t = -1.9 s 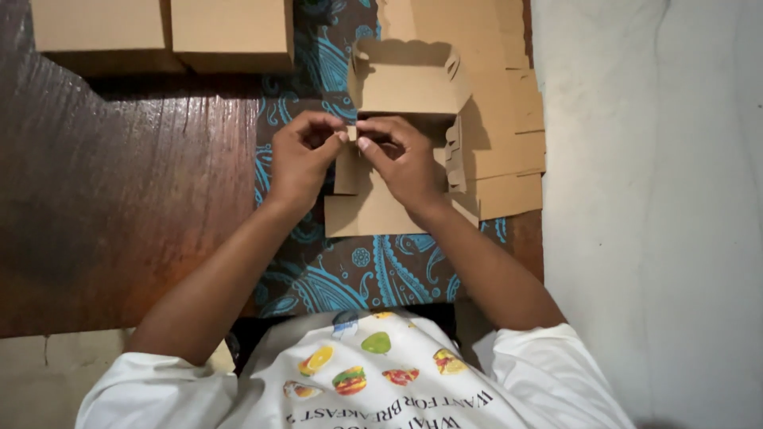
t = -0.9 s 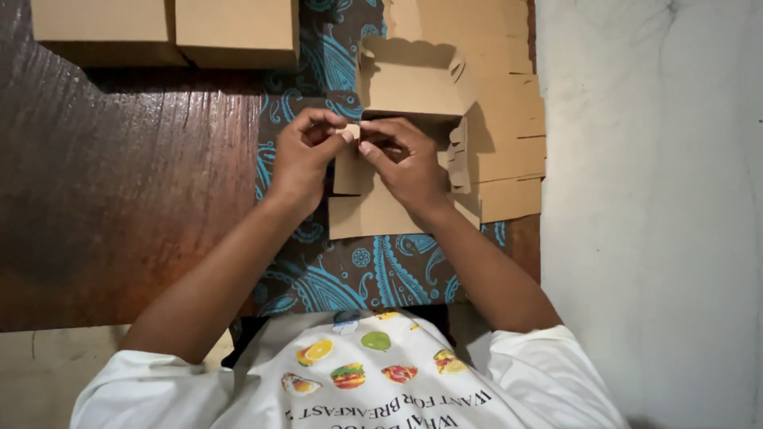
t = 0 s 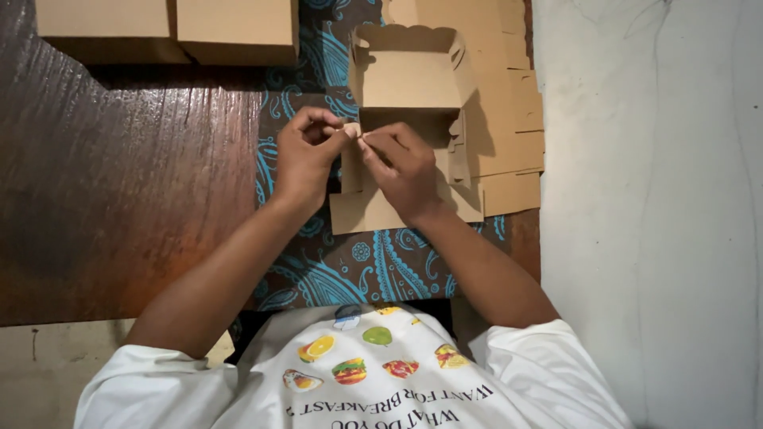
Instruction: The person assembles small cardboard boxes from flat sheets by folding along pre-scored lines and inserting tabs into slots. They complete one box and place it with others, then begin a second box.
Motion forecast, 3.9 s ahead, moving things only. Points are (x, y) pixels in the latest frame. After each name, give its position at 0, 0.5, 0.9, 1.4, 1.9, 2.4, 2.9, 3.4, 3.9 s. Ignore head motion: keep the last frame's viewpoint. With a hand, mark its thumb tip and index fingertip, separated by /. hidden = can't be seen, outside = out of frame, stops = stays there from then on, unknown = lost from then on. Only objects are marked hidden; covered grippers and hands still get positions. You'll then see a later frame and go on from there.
folded cardboard box with scalloped lid: (408, 129) (405, 132) (407, 131) (404, 126) (379, 112) (381, 117) (388, 106) (389, 90) (387, 93)
left hand: (353, 129)/(341, 120) (354, 130)/(343, 119) (349, 125)/(340, 110) (359, 135)/(350, 136) (335, 92)/(315, 108) (444, 206)/(451, 185) (446, 185)/(466, 163) (442, 161)/(452, 130) (441, 149)/(445, 127)
right hand: (361, 141)/(363, 141) (359, 145)/(360, 141) (367, 133)/(364, 115) (367, 141)/(352, 117) (441, 110)/(453, 79) (440, 121)/(430, 103) (445, 120)/(440, 106) (451, 130)/(439, 105) (448, 132)/(445, 96)

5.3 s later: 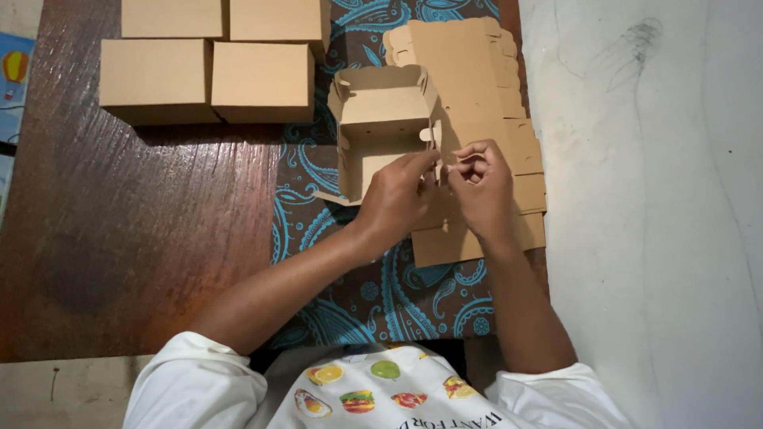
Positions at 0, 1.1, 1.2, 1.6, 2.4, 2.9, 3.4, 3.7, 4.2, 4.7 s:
folded cardboard box with scalloped lid: (385, 136) (388, 136) (384, 135) (380, 136) (389, 126) (392, 127) (395, 129) (394, 135) (408, 147) (397, 174)
left hand: (428, 178)/(438, 155) (362, 177)/(342, 163) (351, 183)/(329, 185) (337, 179)/(332, 190) (360, 182)/(358, 184) (350, 176)/(351, 176) (358, 184)/(358, 183) (364, 197)/(363, 192) (374, 200)/(367, 197) (349, 196)/(344, 193)
right hand: (451, 171)/(460, 154) (413, 189)/(408, 180) (357, 215)/(365, 194) (341, 215)/(357, 226) (362, 198)/(360, 182) (365, 194)/(365, 183) (364, 192)/(368, 183) (383, 208)/(368, 192) (370, 212)/(366, 195) (449, 130)/(442, 123)

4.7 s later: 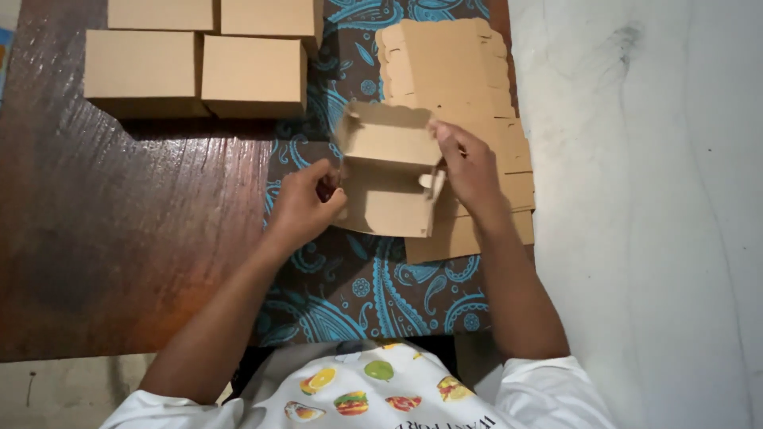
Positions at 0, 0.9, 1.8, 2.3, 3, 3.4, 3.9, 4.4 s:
folded cardboard box with scalloped lid: (389, 170) (369, 136) (380, 166) (383, 162) (375, 161) (373, 169) stops
left hand: (340, 193)/(335, 189) (329, 157)/(322, 152) (314, 154)/(330, 127) (320, 152)/(331, 131) (309, 151)/(327, 127) (312, 159)/(330, 130) (320, 204)/(334, 145) (332, 221)/(342, 156)
right hand: (439, 126)/(432, 120) (426, 139)/(437, 91) (434, 144)/(429, 110) (404, 157)/(432, 123) (430, 149)/(425, 145) (433, 154)/(423, 132) (435, 191)/(426, 144) (434, 202)/(421, 163)

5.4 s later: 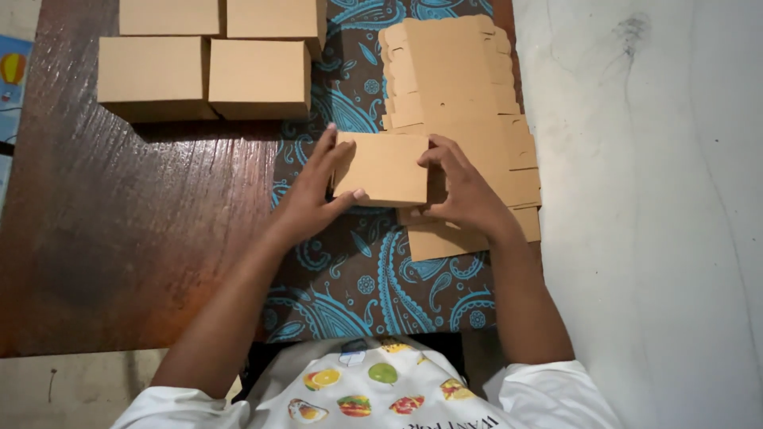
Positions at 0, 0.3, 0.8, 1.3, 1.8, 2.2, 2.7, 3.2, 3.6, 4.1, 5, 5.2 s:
folded cardboard box with scalloped lid: (381, 168) (398, 158) (318, 51) (251, 39) (197, 30) stops
left hand: (362, 197)/(353, 144) (379, 188)/(393, 163) (292, 66)/(300, 59) unknown
right hand: (421, 217)/(421, 162) (422, 204)/(441, 147) (439, 171)/(492, 104) (441, 155)/(494, 97) (444, 180)/(457, 126) (431, 230)/(411, 186) (397, 201)/(418, 178) (436, 188)/(433, 171) (441, 181)/(439, 167) (428, 182)/(435, 161) (416, 179)/(419, 160) (420, 172)/(421, 170)

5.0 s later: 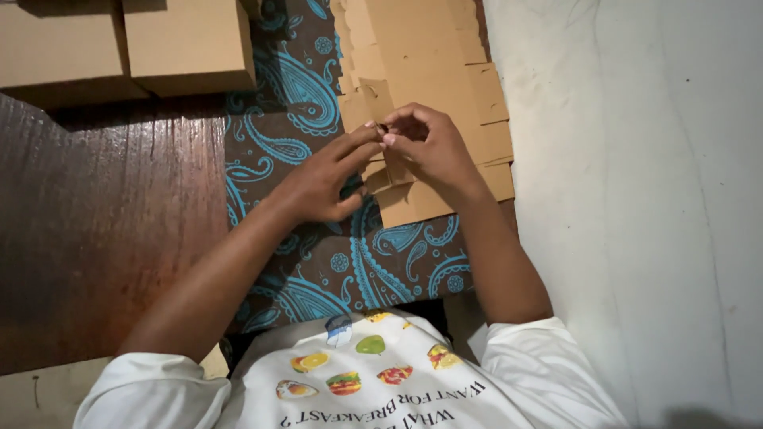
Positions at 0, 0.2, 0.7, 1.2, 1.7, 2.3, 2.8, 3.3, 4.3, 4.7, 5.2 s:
flat die-cut cardboard sheet: (424, 81) (423, 78) (432, 75) (444, 72) (446, 75) (460, 51) (571, 31) outside (350, 176) (358, 174) (361, 171)
left hand: (369, 191)/(386, 144) (366, 189)/(385, 146) (372, 184)/(373, 160) (378, 158)/(388, 120) (418, 108)/(410, 100) (374, 123)/(377, 114) (372, 119)/(375, 118) (379, 124)/(376, 108) (292, 107)/(278, 62) (297, 94)/(279, 54) (377, 95)/(387, 48)
right hand: (380, 145)/(382, 123) (384, 137)/(385, 135) (434, 110)/(434, 115) (452, 99)/(452, 100) (435, 102)/(434, 107) (523, 90)/(519, 96) outside/(689, 8) outside (432, 95)/(443, 53) (394, 72)/(395, 48) (405, 78)/(391, 58)

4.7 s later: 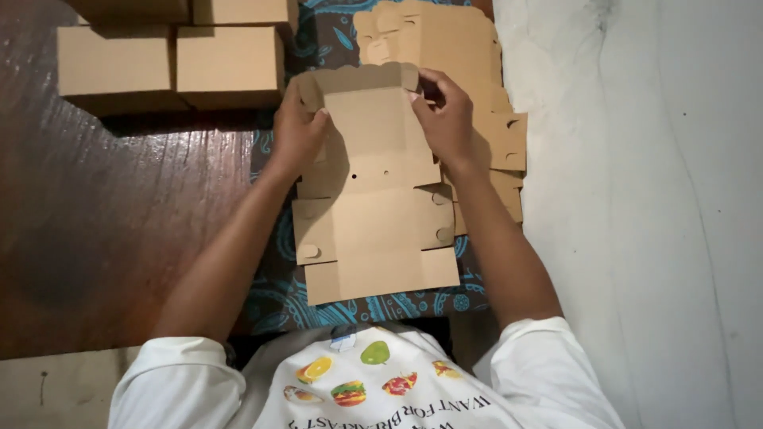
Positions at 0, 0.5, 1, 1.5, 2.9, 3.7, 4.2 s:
left hand: (321, 110)/(308, 74) (395, 114)/(407, 72) (407, 108)/(407, 103) (410, 119)/(415, 100) (351, 106)/(360, 83) (323, 100)/(330, 95) (328, 98)/(325, 92)
right hand: (411, 93)/(414, 72) (421, 100)/(409, 81) (419, 99)/(414, 89) (410, 98)/(413, 93) (410, 103)/(411, 94) (358, 136)/(340, 93) (340, 135)/(332, 108)

